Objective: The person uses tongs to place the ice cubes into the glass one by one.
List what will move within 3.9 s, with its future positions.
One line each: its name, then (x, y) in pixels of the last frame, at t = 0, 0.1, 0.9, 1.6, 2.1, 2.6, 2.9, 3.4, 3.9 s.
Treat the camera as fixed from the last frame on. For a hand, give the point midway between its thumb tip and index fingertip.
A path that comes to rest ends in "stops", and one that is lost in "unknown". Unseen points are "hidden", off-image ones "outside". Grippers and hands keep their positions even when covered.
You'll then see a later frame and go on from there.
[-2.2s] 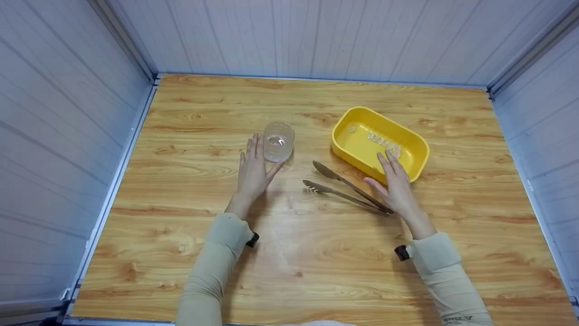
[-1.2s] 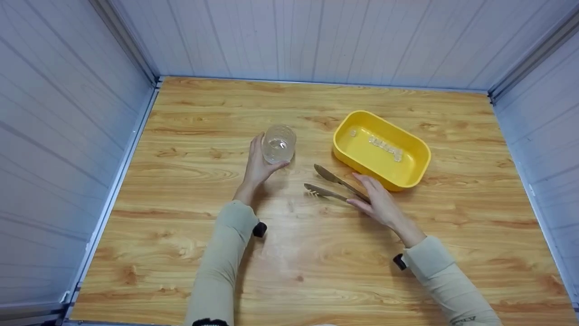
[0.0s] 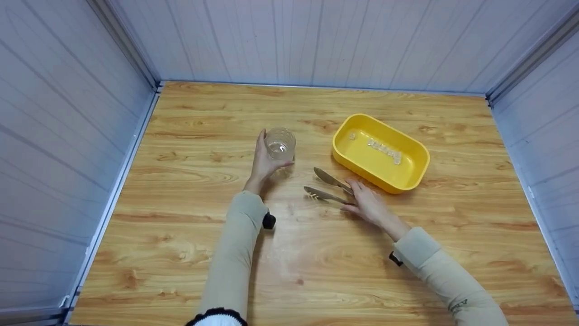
clear drinking glass: (280, 147) (280, 147) (279, 148) (281, 152) (285, 157) (292, 165) (297, 169) (306, 176) (315, 181)
metal tongs: (346, 196) (346, 196) (348, 196) (351, 196) (357, 196) (370, 192) (379, 189) (395, 177) (402, 169)
left hand: (275, 144) (276, 145) (277, 144) (279, 148) (282, 154) (289, 161) (294, 166) (303, 173) (312, 178)
right hand: (339, 192) (340, 192) (340, 193) (343, 193) (352, 193) (366, 190) (375, 188) (389, 177) (395, 167)

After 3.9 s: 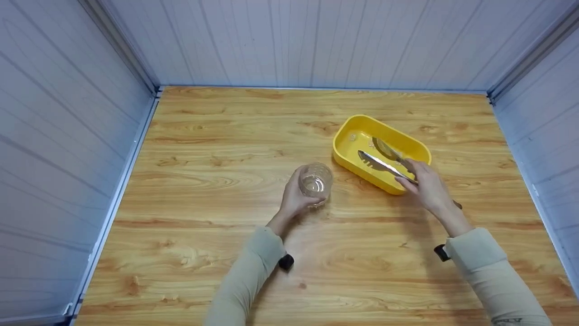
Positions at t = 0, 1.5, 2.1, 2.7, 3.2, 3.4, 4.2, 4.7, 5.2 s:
clear drinking glass: (316, 184) (331, 195) stops
metal tongs: (404, 170) (407, 154) (405, 150) (402, 148) (401, 149) (402, 149) (403, 150) (406, 150) (408, 149)
left hand: (313, 180) (329, 192) stops
right hand: (397, 168) (398, 150) (396, 149) (394, 147) (393, 149) (393, 151) (393, 152) (397, 150) (398, 149)

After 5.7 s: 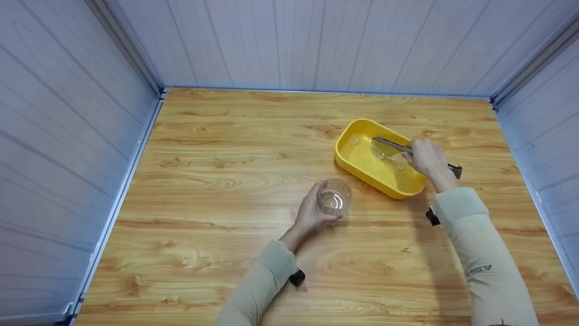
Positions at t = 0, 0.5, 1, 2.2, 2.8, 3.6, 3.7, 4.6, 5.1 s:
metal tongs: (413, 153) (417, 156) (422, 162) (404, 186) (393, 195) (388, 199) (388, 199) (393, 195) (400, 189)
small clear ice cube: hidden hidden hidden hidden (347, 180) (341, 187) (341, 187) (334, 204) (334, 204)
right hand: (402, 151) (408, 153) (409, 157) (396, 183) (382, 194) (377, 198) (376, 198) (382, 192) (390, 187)

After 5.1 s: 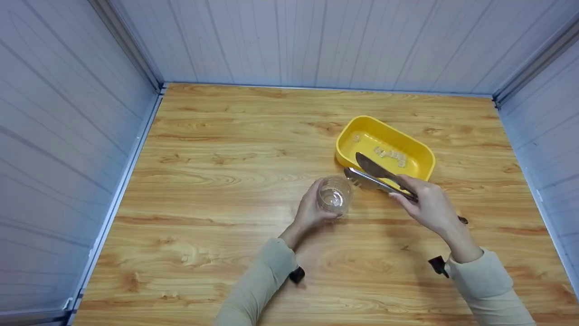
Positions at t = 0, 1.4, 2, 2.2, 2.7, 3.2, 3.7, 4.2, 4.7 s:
metal tongs: (401, 187) (428, 177) (428, 175) (427, 176) (426, 177) (422, 175) (424, 177) stops
right hand: (390, 185) (422, 173) (423, 176) (422, 178) (421, 179) (417, 177) (419, 178) stops

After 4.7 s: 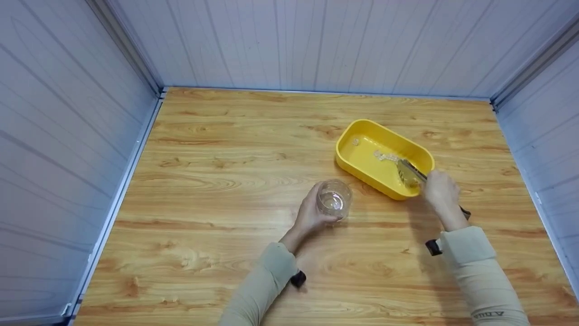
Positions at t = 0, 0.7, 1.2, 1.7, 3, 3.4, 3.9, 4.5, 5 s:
metal tongs: (427, 182) (430, 182) (431, 181) (433, 180) (416, 188) (409, 195) (395, 203) (388, 209) (386, 209)
small clear ice cube: (405, 168) hidden hidden hidden hidden hidden hidden (346, 183) (343, 185)
right hand: (423, 183) (425, 183) (425, 182) (425, 177) (408, 182) (399, 190) (386, 199) (377, 204) (374, 204)

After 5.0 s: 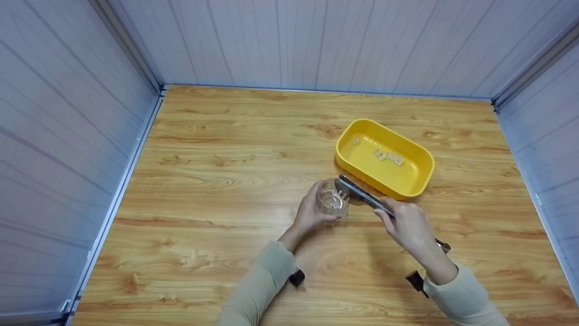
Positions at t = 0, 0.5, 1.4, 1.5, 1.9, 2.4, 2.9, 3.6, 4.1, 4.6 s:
metal tongs: (385, 209) (384, 209) (394, 205) (396, 204) (404, 197) (415, 190) (424, 186) (432, 184) (432, 182) (430, 180)
small clear ice cube: (343, 185) (332, 204) hidden hidden hidden hidden hidden hidden hidden hidden
right hand: (373, 203) (373, 205) (384, 200) (386, 199) (394, 192) (407, 183) (415, 181) (424, 179) stops

